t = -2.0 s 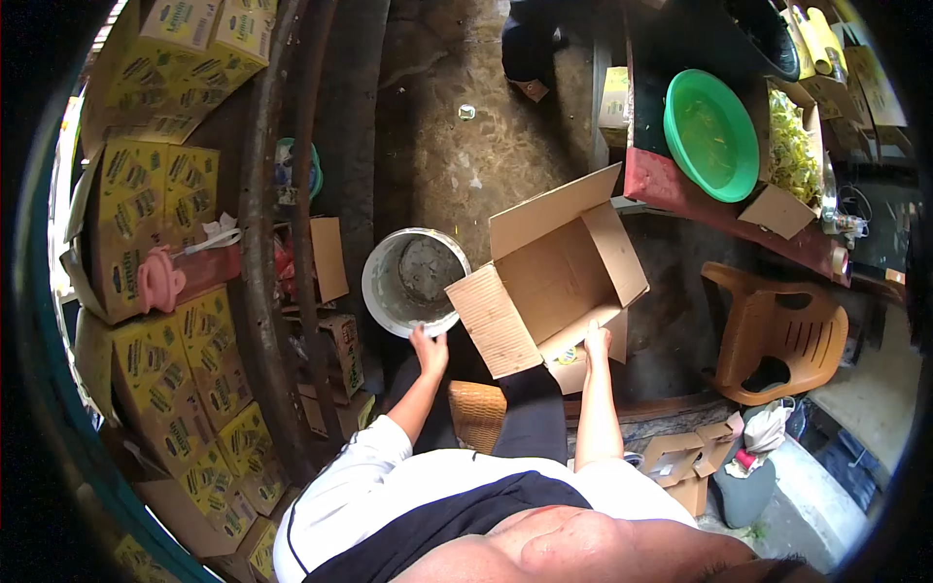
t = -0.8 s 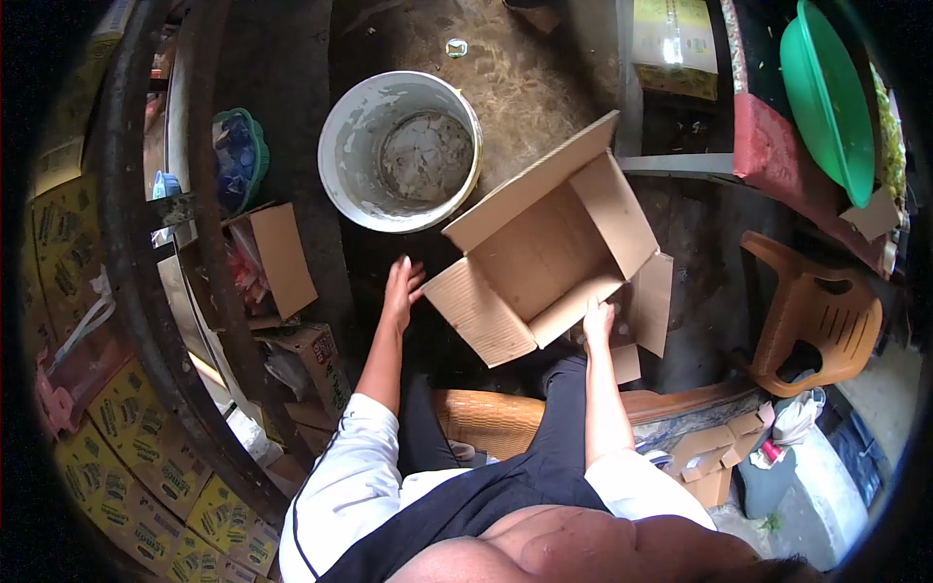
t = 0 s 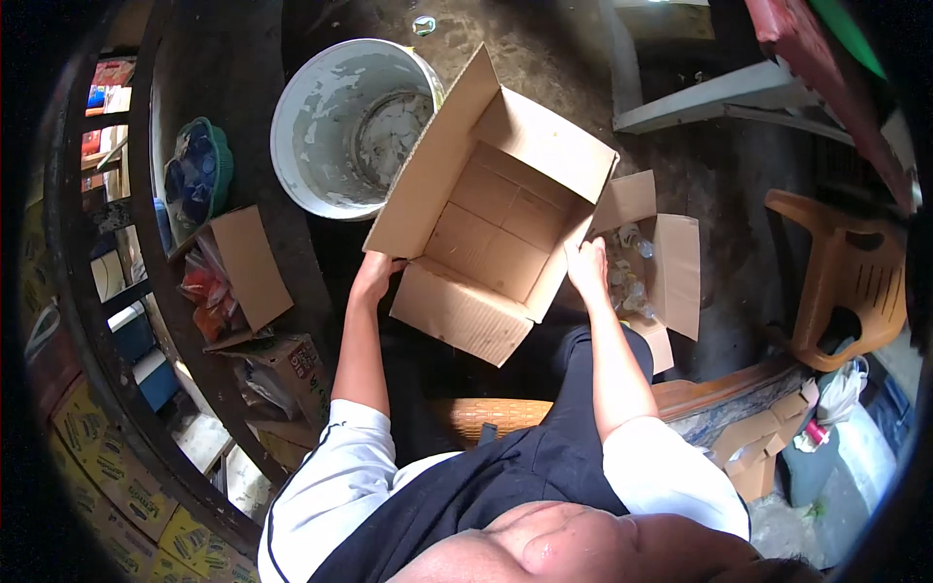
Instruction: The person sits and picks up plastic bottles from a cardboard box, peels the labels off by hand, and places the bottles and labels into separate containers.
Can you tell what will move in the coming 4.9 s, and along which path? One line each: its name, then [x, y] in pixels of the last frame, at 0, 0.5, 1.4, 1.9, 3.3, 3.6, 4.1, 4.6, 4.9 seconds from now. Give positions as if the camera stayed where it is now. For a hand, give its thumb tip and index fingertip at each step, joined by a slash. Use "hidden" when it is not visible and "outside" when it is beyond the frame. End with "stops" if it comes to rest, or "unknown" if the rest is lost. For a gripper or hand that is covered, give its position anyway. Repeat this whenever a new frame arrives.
empty open cardboard box: [499, 216] [495, 212] [494, 255] [492, 241] [492, 227] [490, 257] stops
flat metal cutter blade: hidden hidden hidden hidden [650, 242] [604, 244] [534, 250] [503, 272] [489, 275]
left hand: [393, 225]/[400, 221] [336, 242]/[396, 208] [419, 294]/[421, 282] [413, 280]/[408, 275] [447, 288]/[437, 283] [499, 285]/[493, 277] [514, 293]/[515, 279] [506, 277]/[505, 271] [493, 275]/[491, 267]
right hand: [568, 239]/[577, 253] [575, 235]/[583, 240] [562, 246]/[576, 241] [555, 234]/[573, 233] [630, 254]/[638, 245] [612, 265]/[611, 253] [537, 276]/[545, 250] [510, 291]/[517, 259] [540, 271]/[557, 234]

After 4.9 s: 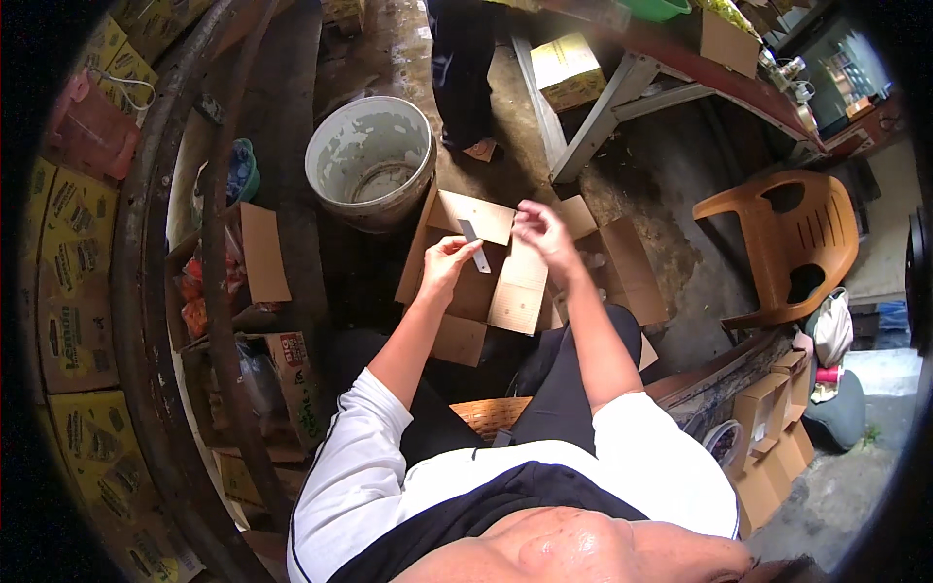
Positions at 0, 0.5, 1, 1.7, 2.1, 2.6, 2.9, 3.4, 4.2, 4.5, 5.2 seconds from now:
empty open cardboard box: [469, 274] [469, 274] [469, 274] [469, 274] [469, 274] [469, 274] [469, 274] [463, 273] [445, 271] [447, 275] [451, 278]
flat metal cutter blade: [474, 246] [460, 233] [452, 232] [447, 242] [387, 262] [385, 257] [387, 259] [385, 259] [392, 260] [400, 265] [406, 260]
stack of empty plastic cups: hidden [601, 33] [630, 57] [634, 256] [625, 285] [607, 277] stops
left hand: [477, 244]/[475, 241] [465, 231]/[461, 230] [458, 230]/[454, 229] [451, 240]/[447, 241] [389, 259]/[386, 261] [390, 255]/[382, 260] [391, 257]/[384, 261] [389, 259]/[384, 262] [390, 264]/[389, 263] [401, 265]/[396, 265] [411, 265]/[403, 266]
right hand: [513, 229]/[520, 206] [643, 74]/[664, 64] [664, 53]/[651, 43] [671, 278]/[667, 274] [642, 294]/[651, 291] [603, 275]/[622, 247] [571, 250]/[571, 236] [519, 299]/[530, 307] [480, 312]/[487, 303] [491, 312]/[492, 302] [497, 312]/[498, 299]

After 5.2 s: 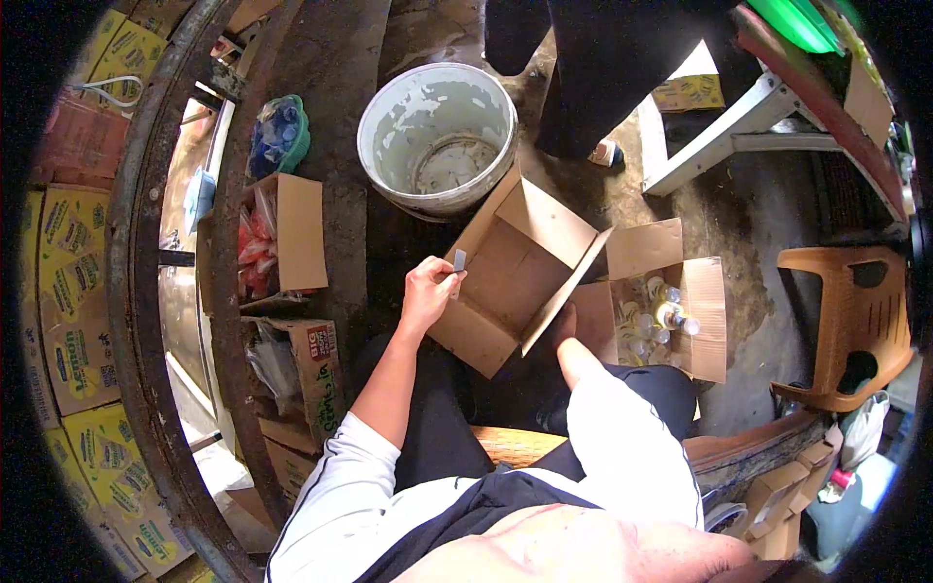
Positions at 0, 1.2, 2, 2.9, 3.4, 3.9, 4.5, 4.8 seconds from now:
empty open cardboard box: [510, 271] [533, 300] [523, 316] stops
flat metal cutter blade: [458, 268] hidden [531, 345] [561, 290] [558, 281] [541, 297] [542, 296] [558, 298]
plastic cup with yellow lemon lid: hidden hidden [518, 300] [526, 277] [522, 264] stops
left hand: [462, 274]/[454, 274] [479, 320]/[468, 308] [531, 354]/[531, 348] [538, 313]/[542, 300] [522, 308]/[525, 260] [532, 307]/[531, 278] [541, 303]/[530, 272] [543, 305]/[534, 274]
right hand: [551, 316]/[555, 302] [599, 320]/[599, 304] [530, 310]/[545, 288] [566, 305]/[570, 293] [576, 293]/[577, 288] [559, 306]/[559, 300] [562, 306]/[561, 297] [586, 307]/[582, 298]

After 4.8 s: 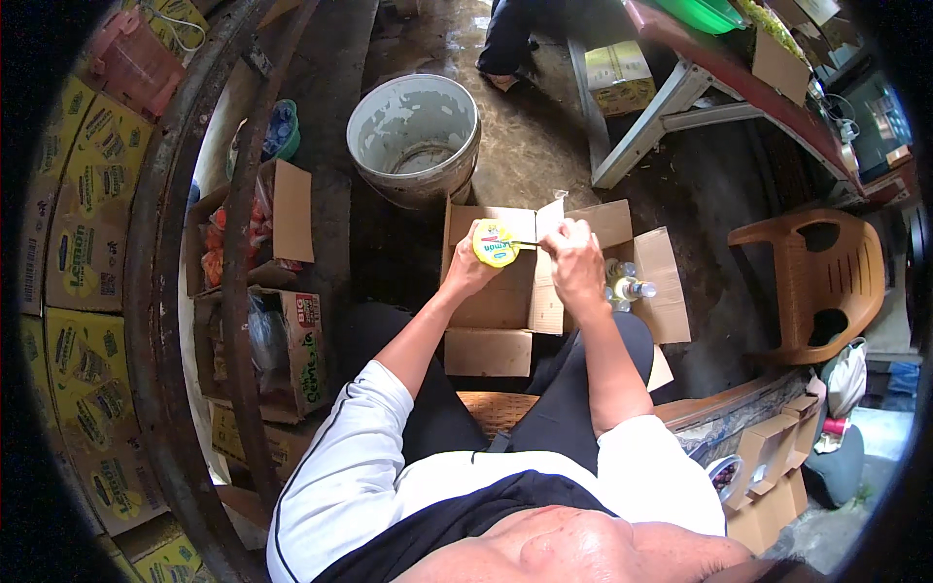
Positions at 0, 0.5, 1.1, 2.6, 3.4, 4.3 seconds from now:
flat metal cutter blade: [525, 243] [518, 239] [519, 253] [544, 216] [542, 220] [536, 226]
plastic cup with yellow lemon lid: [493, 245] [503, 249] [508, 251] [394, 157] [398, 155] [413, 148]
left hand: [512, 259]/[503, 233] [516, 265]/[505, 234] [520, 261]/[506, 232] [409, 166]/[380, 148] [400, 162]/[387, 146] [418, 167]/[398, 154]
right hand: [550, 248]/[545, 242] [534, 248]/[537, 245] [531, 256]/[529, 250] [559, 228]/[559, 221] [554, 230]/[557, 222] [548, 234]/[551, 227]

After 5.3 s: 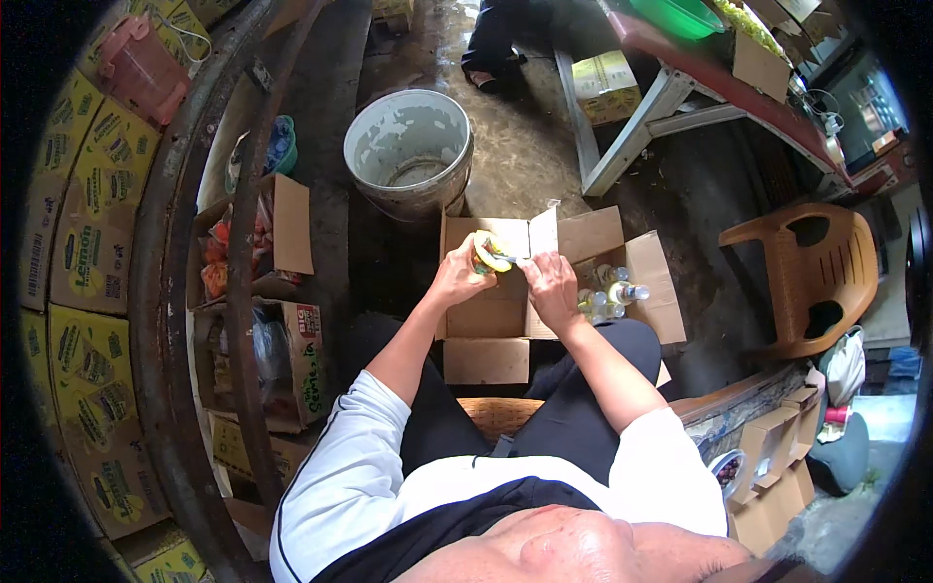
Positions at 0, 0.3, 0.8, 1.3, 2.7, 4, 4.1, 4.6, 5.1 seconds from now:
flat metal cutter blade: [510, 259] [513, 265] [517, 257] [511, 259] [509, 266] [495, 226] [497, 217] [502, 216] [498, 231]
plastic cup with yellow lemon lid: [488, 257] [479, 275] [480, 273] [479, 269] [475, 280] [471, 243] [475, 240] [479, 241] [471, 248]
left hand: [493, 272]/[488, 244] [493, 286]/[496, 264] [496, 282]/[499, 259] [498, 281]/[497, 264] [495, 285]/[493, 268] [490, 260]/[480, 235] [494, 258]/[483, 233] [497, 259]/[486, 234] [492, 265]/[475, 234]
right hand: [528, 275]/[524, 263] [523, 279]/[519, 267] [530, 266]/[528, 261] [520, 274]/[516, 263] [522, 272]/[520, 270] [495, 230]/[494, 226] [496, 219]/[496, 214] [499, 217]/[502, 213] [507, 240]/[510, 231]

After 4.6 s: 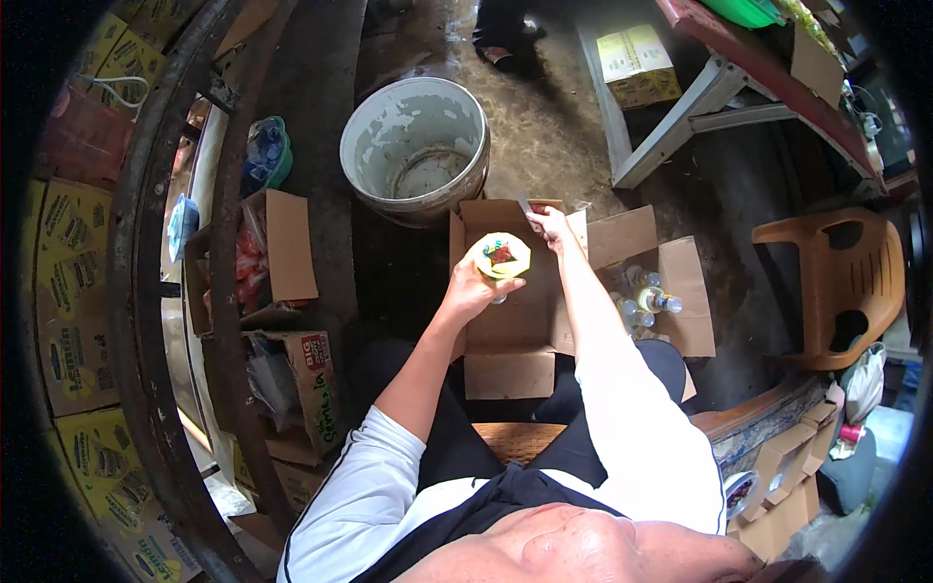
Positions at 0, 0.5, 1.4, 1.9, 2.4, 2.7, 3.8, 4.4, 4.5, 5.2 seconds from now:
empty open cardboard box: [512, 299] [508, 306] [516, 323] stops
flat metal cutter blade: [528, 213] [523, 234] [547, 288] [537, 296] [541, 285] [542, 289] [532, 299] stops
plastic cup with yellow lemon lid: [501, 261] [492, 268] [508, 273] [500, 297] [508, 293] [500, 290] [494, 314] [500, 305] [498, 303] [491, 315]
left hand: [522, 283]/[510, 251] [517, 289]/[497, 252] [516, 293]/[504, 263] [521, 309]/[512, 280] [522, 308]/[520, 282] [520, 306]/[513, 275] [518, 320]/[516, 295] [517, 315]/[514, 284] [517, 317]/[514, 286] [510, 312]/[514, 300]
right hand: [525, 215]/[528, 210] [534, 245]/[536, 234] [559, 302]/[553, 292] [551, 309]/[546, 295] [558, 298]/[555, 294] [556, 298]/[553, 294] [548, 310]/[542, 300] [547, 309]/[544, 302] [546, 310]/[543, 302] [540, 300]/[543, 299]

